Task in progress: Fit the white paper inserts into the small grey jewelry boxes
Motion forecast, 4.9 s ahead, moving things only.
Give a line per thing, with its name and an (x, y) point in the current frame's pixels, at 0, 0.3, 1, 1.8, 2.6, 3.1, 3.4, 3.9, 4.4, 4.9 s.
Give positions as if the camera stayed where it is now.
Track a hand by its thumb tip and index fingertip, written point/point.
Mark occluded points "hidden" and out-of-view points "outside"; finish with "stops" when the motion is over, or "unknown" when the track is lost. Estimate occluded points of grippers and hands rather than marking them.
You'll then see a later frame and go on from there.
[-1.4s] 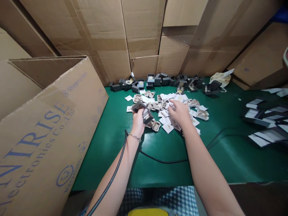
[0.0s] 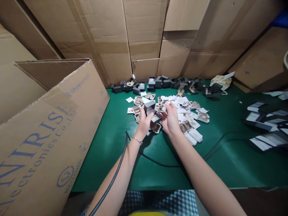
small grey hinged jewelry box: (153, 112) (161, 114) (164, 123) (146, 115) (139, 112) (140, 112) (144, 114) (145, 114) (141, 113) (141, 113)
folded white paper insert: hidden hidden hidden hidden hidden hidden (161, 109) (158, 107) (153, 106) (153, 107)
right hand: (167, 104)/(168, 101) (176, 103)/(182, 101) (167, 104)/(177, 95) (155, 120)/(150, 106) (149, 116)/(152, 107) (155, 110)/(159, 120) (163, 104)/(164, 107) (161, 105)/(159, 106) (156, 108)/(157, 109) (155, 109)/(156, 111)

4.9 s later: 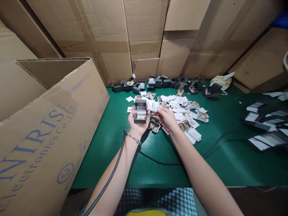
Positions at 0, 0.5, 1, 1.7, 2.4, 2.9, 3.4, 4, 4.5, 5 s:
small grey hinged jewelry box: (140, 112) (141, 112) (146, 113) (145, 112) (147, 111) (147, 111) (147, 110) (147, 110) (147, 110) (151, 112)
small white paper insert: hidden hidden hidden (161, 105) (156, 107) (156, 107) (155, 108) (152, 110) (150, 112) (151, 113)
left hand: (138, 111)/(143, 103) (138, 111)/(145, 103) (143, 112)/(150, 106) (142, 109)/(146, 107) (147, 109)/(146, 106) unknown
right hand: (155, 108)/(156, 110) (157, 110)/(157, 101) (157, 115)/(153, 103) (156, 110)/(161, 103) (152, 110)/(159, 106) (152, 110)/(156, 106) (151, 111)/(155, 106) (149, 114)/(153, 109) (150, 113)/(151, 110) (151, 114)/(151, 112)

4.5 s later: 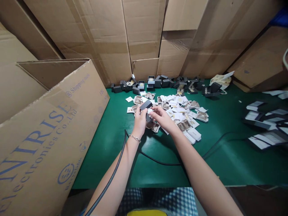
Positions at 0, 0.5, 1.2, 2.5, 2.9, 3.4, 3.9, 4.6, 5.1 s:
small white paper insert: (150, 112) (151, 113) (148, 115) (145, 115) (145, 116) (146, 112) (156, 111) (154, 110) (148, 108)
left hand: (146, 109)/(145, 104) (146, 106)/(149, 105) (144, 106)/(149, 104) (141, 104)/(148, 106) (146, 108)/(145, 108) (143, 107)/(143, 105) (155, 112)/(151, 106) (157, 113)/(154, 107) (149, 109)/(146, 106)
right hand: (149, 113)/(151, 110) (150, 114)/(151, 112) (149, 116)/(147, 115) (150, 119)/(143, 113) (151, 118)/(143, 113) (152, 117)/(148, 108) (162, 107)/(158, 103) (155, 108)/(155, 106) (162, 108)/(160, 104)

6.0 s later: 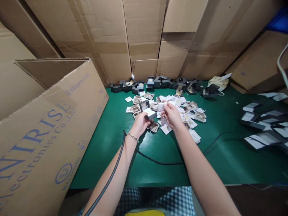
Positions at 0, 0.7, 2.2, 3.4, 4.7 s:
small grey hinged jewelry box: (148, 110) (152, 111) (159, 116) (159, 115) (156, 112)
small white paper insert: (150, 113) (154, 114) (159, 121) stops
left hand: (148, 113)/(148, 113) (151, 112)/(152, 116) (156, 118)/(154, 121) (155, 118)/(154, 121) (155, 118)/(156, 114)
right hand: (162, 104)/(162, 102) (158, 108)/(157, 107) (157, 108)/(158, 102) (158, 109)/(157, 105) (155, 109)/(155, 106)

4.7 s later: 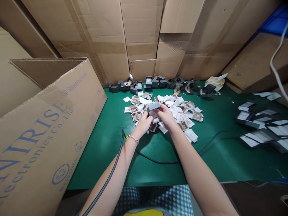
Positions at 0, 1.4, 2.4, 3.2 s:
small grey hinged jewelry box: (154, 112) (155, 113) (148, 107) (153, 109)
small white paper insert: (156, 120) (157, 120) (151, 112) (152, 116)
left hand: (153, 117)/(154, 114) (158, 117)/(157, 113) (150, 109)/(149, 116) (153, 113)/(149, 120)
right hand: (153, 109)/(153, 106) (154, 109)/(154, 105) (151, 109)/(152, 115) (154, 110)/(155, 101)

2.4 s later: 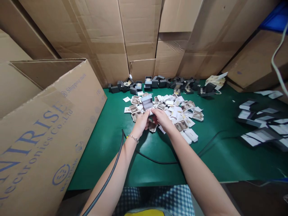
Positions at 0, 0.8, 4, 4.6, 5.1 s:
left hand: (150, 108)/(148, 116) (153, 112)/(149, 120) (159, 126)/(160, 122) (159, 126)/(160, 123) (156, 126)/(159, 123)
right hand: (151, 109)/(152, 115) (153, 110)/(155, 101) (167, 88)/(173, 85) (160, 92)/(158, 83) (163, 81)/(161, 79)

